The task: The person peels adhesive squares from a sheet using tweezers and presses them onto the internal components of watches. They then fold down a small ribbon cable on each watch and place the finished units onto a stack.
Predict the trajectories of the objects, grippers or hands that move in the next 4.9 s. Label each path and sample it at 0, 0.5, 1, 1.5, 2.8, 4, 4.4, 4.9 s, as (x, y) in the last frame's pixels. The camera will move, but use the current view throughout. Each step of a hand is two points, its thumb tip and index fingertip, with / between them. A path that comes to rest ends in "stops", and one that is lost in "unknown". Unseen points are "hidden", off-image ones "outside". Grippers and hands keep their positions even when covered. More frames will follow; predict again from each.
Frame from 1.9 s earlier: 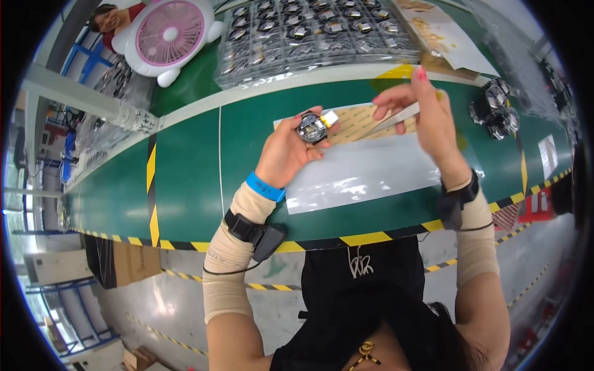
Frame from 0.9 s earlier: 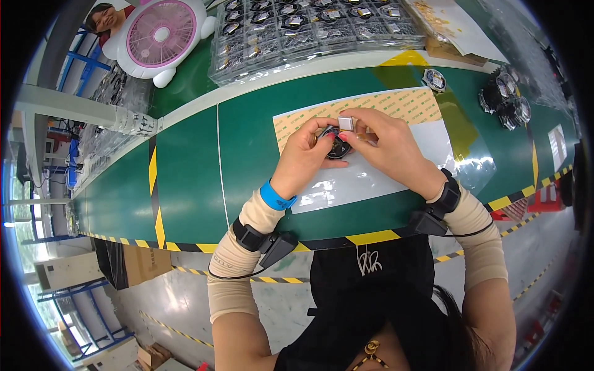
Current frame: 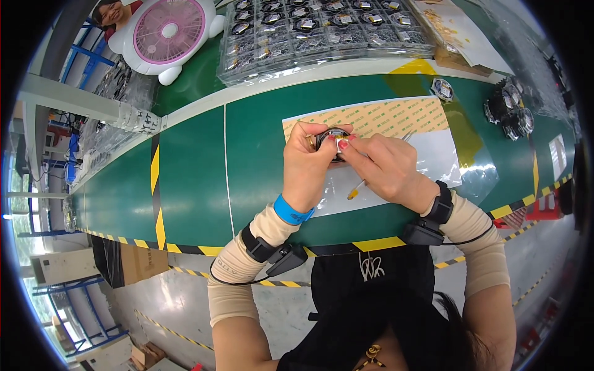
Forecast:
metal tweezers: (376, 170) (379, 171) (383, 137) (382, 127) (382, 143) (380, 130) (385, 164) hidden
black open-backed watch: (333, 145) (339, 143) (341, 139) (349, 141) (363, 143) (332, 132) (361, 147) (444, 91)
left hand: (332, 135)/(327, 129) (332, 139)/(330, 124) (336, 142)/(336, 120) (336, 139)/(349, 119) (345, 146)/(355, 126) (334, 137)/(333, 120) (351, 152)/(360, 133) (353, 154)/(365, 135)
right hand: (356, 157)/(348, 146) (356, 162)/(348, 151) (355, 141)/(354, 120) (357, 142)/(351, 126) (379, 141)/(363, 127) (369, 128)/(356, 117) (367, 160)/(365, 143) (437, 98)/(445, 87)

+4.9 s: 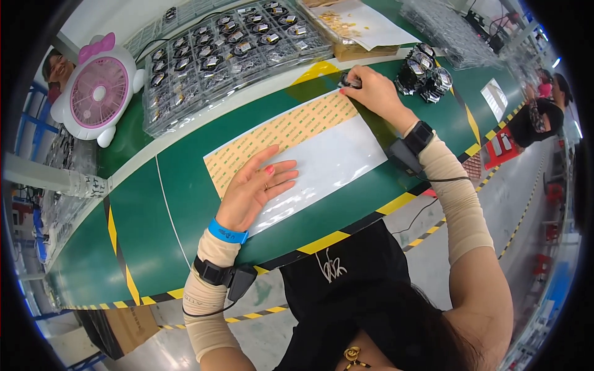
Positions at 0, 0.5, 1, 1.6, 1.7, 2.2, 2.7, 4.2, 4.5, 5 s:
metal tweezers: hidden hidden hidden hidden hidden hidden hidden (279, 142) (267, 144) (247, 146)
black open-backed watch: (211, 62) (211, 62) (211, 62) (211, 62) (211, 62) (211, 62) (211, 62) (210, 56) (217, 69) (225, 145)
left hand: (271, 168)/(280, 148) (227, 188)/(231, 165) (236, 263)/(220, 236) (228, 298)/(234, 267) (229, 300)/(236, 271) (227, 298)/(233, 267) (231, 278)/(226, 247) (214, 59)/(200, 65) (218, 61)/(214, 70) (220, 149)/(230, 140)
right hand: (346, 91)/(352, 78) (406, 201)/(408, 197) (408, 221)/(414, 222) (358, 187)/(362, 185) (353, 193)/(357, 192) (367, 223)/(369, 224) (414, 296)/(411, 298) (288, 94)/(264, 128) (254, 83)/(252, 76) (237, 152)/(234, 143)

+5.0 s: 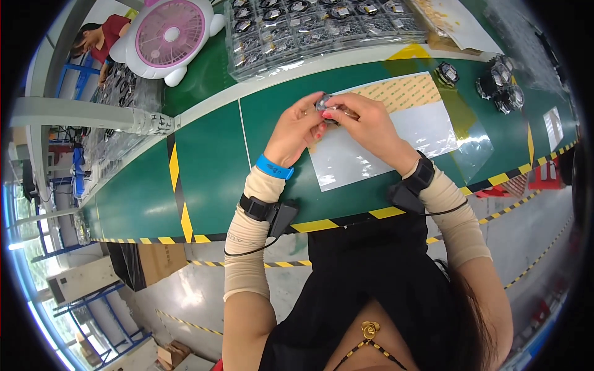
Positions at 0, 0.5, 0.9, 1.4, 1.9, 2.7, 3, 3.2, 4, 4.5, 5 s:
metal tweezers: (343, 111) (386, 99) (359, 123) (362, 107) (350, 122) (348, 106) (349, 114) (349, 114) (453, 34) (338, 118) (340, 116)
black open-backed watch: (326, 107) (316, 118) (307, 113) (306, 113) (304, 112) (304, 113) (305, 115) (305, 117) (310, 116) (321, 129) (321, 124)
tan adhesive square: hidden hidden hidden (314, 143) (312, 144) (306, 114) (307, 119) (308, 122) hidden hidden hidden
left hand: (316, 107)/(325, 101) (307, 115)/(320, 101) (300, 106)/(315, 98) (296, 103)/(313, 97) (291, 100)/(311, 96) (306, 110)/(317, 99) (300, 108)/(315, 101) (295, 107)/(314, 102) (300, 110)/(316, 102) (318, 116)/(329, 107) (320, 118)/(324, 109)
right hand: (334, 114)/(331, 105) (383, 73)/(368, 87) (354, 122)/(349, 122) (358, 103)/(354, 103) (349, 114)/(342, 112) (342, 105)/(334, 99) (343, 112)/(336, 108) (340, 117)/(334, 111) (467, 31)/(462, 25) (343, 116)/(322, 104) (344, 121)/(334, 106)

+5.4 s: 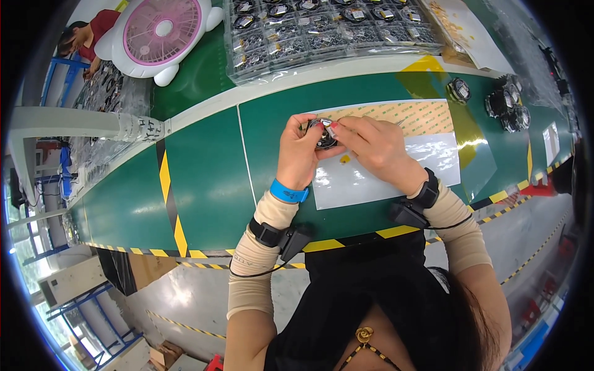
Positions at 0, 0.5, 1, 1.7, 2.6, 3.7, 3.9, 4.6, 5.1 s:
metal tweezers: (357, 151) (362, 145) (364, 117) (359, 125) hidden (372, 145) (378, 144) (368, 159) (364, 119)
black open-backed watch: (322, 134) (324, 132) (331, 127) (338, 131) (466, 86) (461, 88) stops
black open-backed watch: (244, 20) (244, 20) (244, 20) (244, 20) (244, 20) (244, 20) (244, 20) (316, 81) (305, 137)
tan adhesive square: hidden hidden hidden hidden hidden (327, 158) (335, 155) (342, 191) (322, 140)
left hand: (321, 125)/(319, 117) (322, 131)/(322, 114) (319, 125)/(334, 106) (315, 125)/(336, 112) (322, 123)/(340, 109) (294, 121)/(305, 106) (246, 40)/(247, 32) (325, 74)/(317, 69) (303, 126)/(315, 126)
right hand: (348, 140)/(342, 128) (342, 137)/(338, 129) (344, 125)/(339, 109) (339, 135)/(343, 125) (459, 91)/(468, 85) (377, 140)/(367, 139) (384, 132)/(375, 131) (374, 132)/(359, 136) (368, 110)/(359, 118)

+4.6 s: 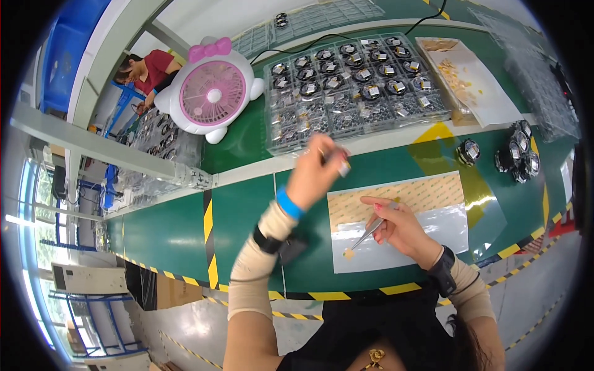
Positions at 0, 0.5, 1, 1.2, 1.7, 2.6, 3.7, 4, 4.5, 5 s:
metal tweezers: (373, 227) (373, 193) (365, 208) (376, 207) (369, 210) (489, 147) (352, 233) (357, 214) (361, 209) (387, 205)
black open-backed watch: (334, 160) (325, 206) (329, 208) (326, 208) (328, 218) (332, 218) (334, 210) (334, 209) (343, 210) (344, 214)
tan adhesive square: (349, 253) (337, 210) (327, 210) (327, 213) (327, 220) hidden hidden hidden hidden hidden
left hand: (341, 154)/(335, 150) (324, 196)/(334, 197) (327, 208)/(336, 195) (328, 210)/(336, 195) (322, 203)/(342, 203) (326, 205)/(345, 202) (330, 206)/(327, 197) (328, 208)/(331, 196) (327, 209)/(346, 198) (331, 219)/(343, 201)
right hand: (379, 204)/(368, 207) (376, 184)/(369, 191) (365, 205)/(359, 205) (377, 207)/(369, 206) (362, 211)/(356, 209) (492, 137)/(485, 126) (346, 222)/(340, 214) (343, 215)/(344, 207) (348, 215)/(351, 205) (349, 217)/(351, 208)

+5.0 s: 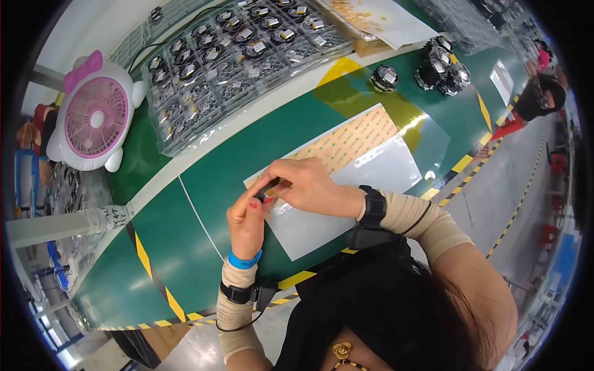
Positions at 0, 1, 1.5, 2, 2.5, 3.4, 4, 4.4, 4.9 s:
metal tweezers: (311, 160) (376, 123) (311, 138) (296, 166) (287, 171) (286, 169) (296, 161) (295, 159) (293, 156)
black open-backed watch: (267, 188) (384, 75) stops
sheet of adhesive squares: (334, 178) (325, 182) (261, 185) (280, 178) (280, 178) (280, 178) (286, 159) (282, 176) (282, 176)
left hand: (254, 200)/(260, 174) (262, 213)/(259, 195) (244, 190)/(242, 177) (232, 148)/(232, 147) (338, 5)/(341, 4) (222, 250)/(206, 229) (240, 238)/(227, 214) (268, 238)/(273, 220) (310, 247)/(317, 226)
right hand: (274, 189)/(271, 179) (373, 99)/(360, 117) (310, 121)/(299, 135) (289, 157)/(288, 171) (277, 160)/(280, 178) (275, 160)/(279, 173) (289, 156)/(288, 166) (300, 163)/(292, 169) (306, 239)/(303, 236)

